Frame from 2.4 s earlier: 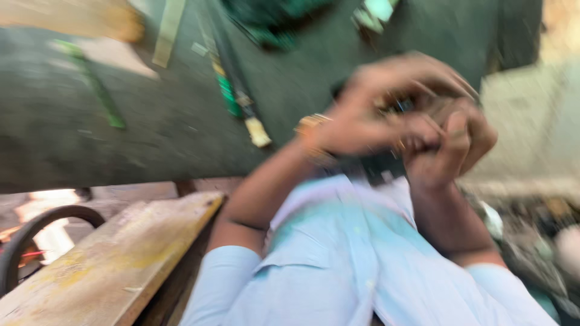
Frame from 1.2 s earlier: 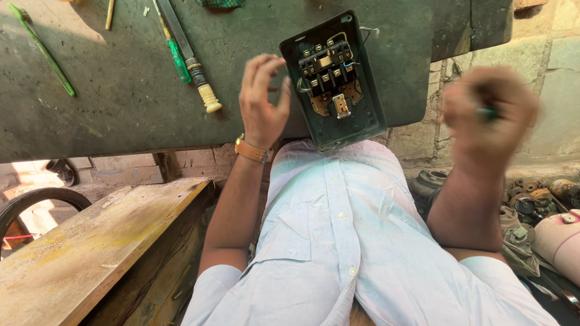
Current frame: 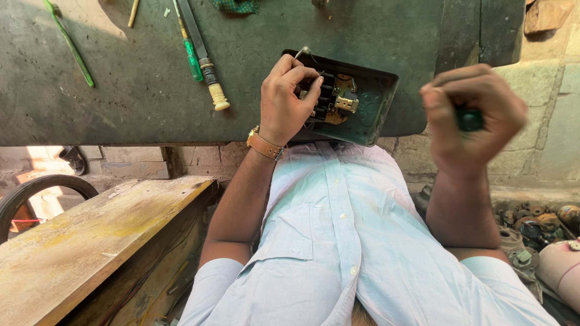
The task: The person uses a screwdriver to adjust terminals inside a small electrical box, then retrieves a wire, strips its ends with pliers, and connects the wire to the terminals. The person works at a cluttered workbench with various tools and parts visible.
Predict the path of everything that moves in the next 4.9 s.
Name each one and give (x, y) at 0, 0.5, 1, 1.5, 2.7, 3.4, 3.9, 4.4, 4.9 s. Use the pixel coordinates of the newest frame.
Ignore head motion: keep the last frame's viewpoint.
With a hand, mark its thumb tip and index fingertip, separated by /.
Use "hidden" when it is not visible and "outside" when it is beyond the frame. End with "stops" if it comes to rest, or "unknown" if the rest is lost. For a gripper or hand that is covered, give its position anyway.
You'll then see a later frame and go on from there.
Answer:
large green-handled screwdriver: (468, 118) (407, 100) (374, 89) (371, 90) (355, 90) (353, 92) (357, 93) (356, 93) (360, 97)
left hand: (319, 80)/(316, 76) (315, 81)/(313, 77) (314, 83)/(312, 79) (315, 84)/(315, 79) (319, 86)/(316, 76) (312, 90)/(314, 77) (312, 87)/(315, 78) stops
right hand: (435, 86)/(438, 96) (488, 108)/(478, 124) (429, 87)/(421, 105) (420, 86)/(416, 106) (411, 104)/(390, 111) (369, 115)/(367, 80) (373, 116)/(375, 92) (372, 125)/(377, 106) (372, 126)/(389, 105)

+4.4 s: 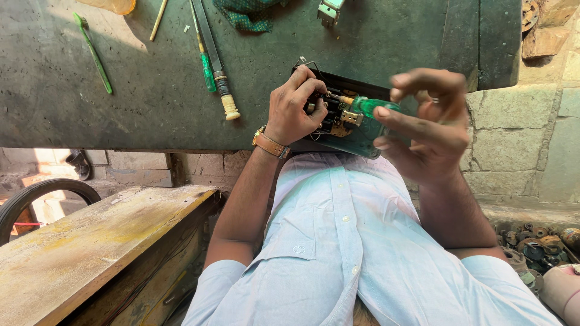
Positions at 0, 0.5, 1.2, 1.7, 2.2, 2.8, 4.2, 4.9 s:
large green-handled screwdriver: (362, 105) (366, 109) (365, 103) (366, 102) (364, 105) (361, 102) (368, 100) (382, 102)
left hand: (320, 101)/(321, 92) (321, 97)/(323, 90) (322, 96)/(319, 91) (324, 96)/(322, 89) (324, 95)/(323, 87) (330, 95)/(325, 86) stops
right hand: (377, 136)/(382, 118) (377, 136)/(393, 117) (382, 127)/(384, 102) (387, 129)/(391, 105) (384, 122)/(388, 104) (377, 105)/(381, 87) (386, 98)/(391, 83) (403, 107)/(399, 92)

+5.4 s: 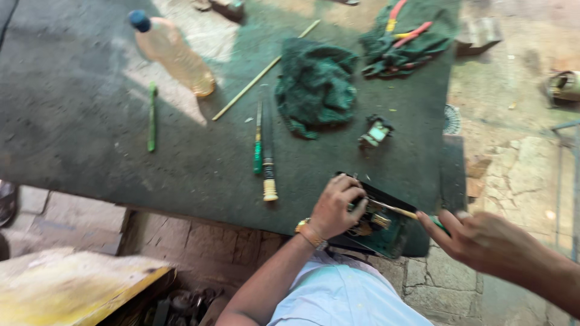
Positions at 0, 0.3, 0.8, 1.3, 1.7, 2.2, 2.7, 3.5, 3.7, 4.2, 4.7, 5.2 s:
large green-handled screwdriver: (420, 217) (426, 223) (405, 215) (408, 216) (408, 222) (404, 221) (416, 229) (421, 231) (422, 228) (413, 217) (416, 212) (417, 213)
left hand: (364, 201)/(362, 195) (364, 203)/(362, 197) (365, 202)/(360, 197) (366, 206)/(361, 196) (366, 206)/(361, 197) (361, 206)/(360, 197) (365, 206)/(365, 197) (365, 206)/(363, 192) (339, 200)/(339, 189) (319, 217)/(326, 204) (323, 222)/(324, 213) (324, 208)/(324, 192)
right hand: (460, 235)/(427, 216) (434, 225)/(430, 223) (449, 232)/(417, 216) (435, 240)/(419, 213) (433, 246)/(419, 224) (451, 249)/(417, 228) (455, 256)/(422, 225) (415, 235)/(419, 223) (426, 241)/(426, 234) (396, 228)/(410, 223) (404, 218)/(413, 218) (404, 214)/(413, 212)

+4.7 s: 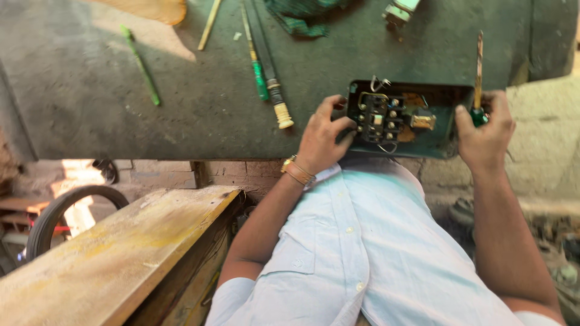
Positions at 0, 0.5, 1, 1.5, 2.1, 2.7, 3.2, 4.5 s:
black electrical starter box: (410, 120) (407, 118) (407, 111) (406, 110) (405, 111) (402, 111) stops
large green-handled screwdriver: (478, 95) (478, 98) (475, 115) (473, 113) (471, 113) (472, 105) (469, 104) (424, 96)
left hand: (352, 136)/(352, 126) (350, 121)/(346, 102) (354, 82)/(357, 68) (389, 69)/(404, 63) (340, 104)/(348, 100) (339, 113)/(346, 108) (341, 111)/(350, 96) (344, 106)/(345, 103)
right hand: (461, 107)/(474, 104) (459, 103)/(473, 97) (453, 117)/(474, 112) (452, 118)/(471, 113) (451, 118)/(471, 112) (456, 104)/(462, 117) (457, 102)/(463, 111) (433, 113)/(431, 99)

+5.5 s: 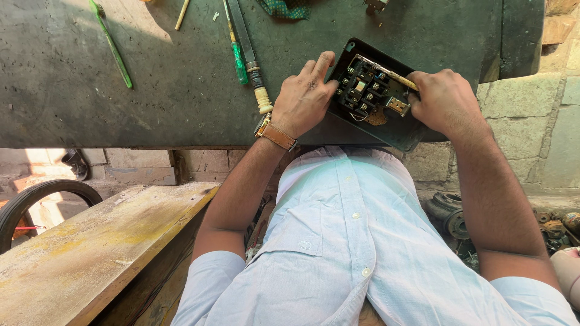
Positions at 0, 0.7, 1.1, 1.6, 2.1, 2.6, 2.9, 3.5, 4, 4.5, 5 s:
large green-handled screwdriver: (405, 81) (405, 82) (404, 81) (402, 82) (421, 77) (393, 87) (371, 96) (368, 106) (348, 116) (353, 111) (355, 104)
left hand: (326, 92)/(324, 93) (324, 90)/(323, 92) (326, 91)/(327, 91) (329, 104)/(333, 96) (340, 97)/(339, 88) (341, 109)/(338, 89) (352, 115)/(338, 89) (356, 116)/(339, 89) (353, 114)/(338, 87) (357, 113)/(344, 85) (356, 112)/(343, 83)
right hand: (413, 97)/(412, 85) (412, 97)/(413, 85) (411, 98)/(412, 85) (413, 98)/(409, 84) (433, 95)/(423, 67) (410, 90)/(435, 67) (382, 94)/(388, 79) (373, 108)/(379, 97) (344, 117)/(343, 102) (363, 112)/(361, 102) (365, 102)/(365, 94)

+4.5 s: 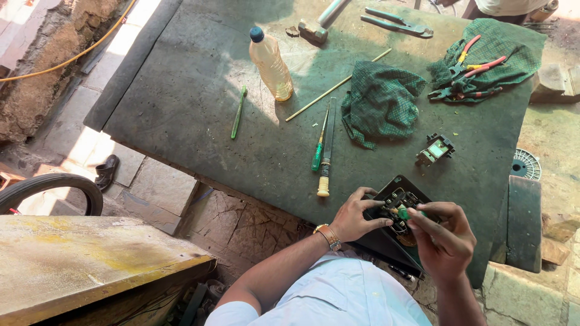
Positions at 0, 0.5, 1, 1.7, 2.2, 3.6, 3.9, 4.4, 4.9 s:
large green-handled screwdriver: (402, 214) (403, 211) (412, 210) (418, 207) (413, 209) (418, 202) (398, 211) (540, 257) (529, 270)
left hand: (393, 226)/(386, 203) (393, 224)/(385, 201) (388, 222)/(387, 201) (379, 222)/(380, 204) (379, 223)/(379, 206) (378, 222)/(378, 203) (377, 216)/(379, 202) (366, 210)/(377, 202) (372, 187)/(383, 186)
right hand: (409, 218)/(411, 209) (411, 213)/(414, 206) (422, 210)/(422, 197) (421, 208)/(429, 193) (423, 212)/(418, 201) (428, 196)/(439, 183) (407, 204)/(414, 191) outside (568, 291)/outside

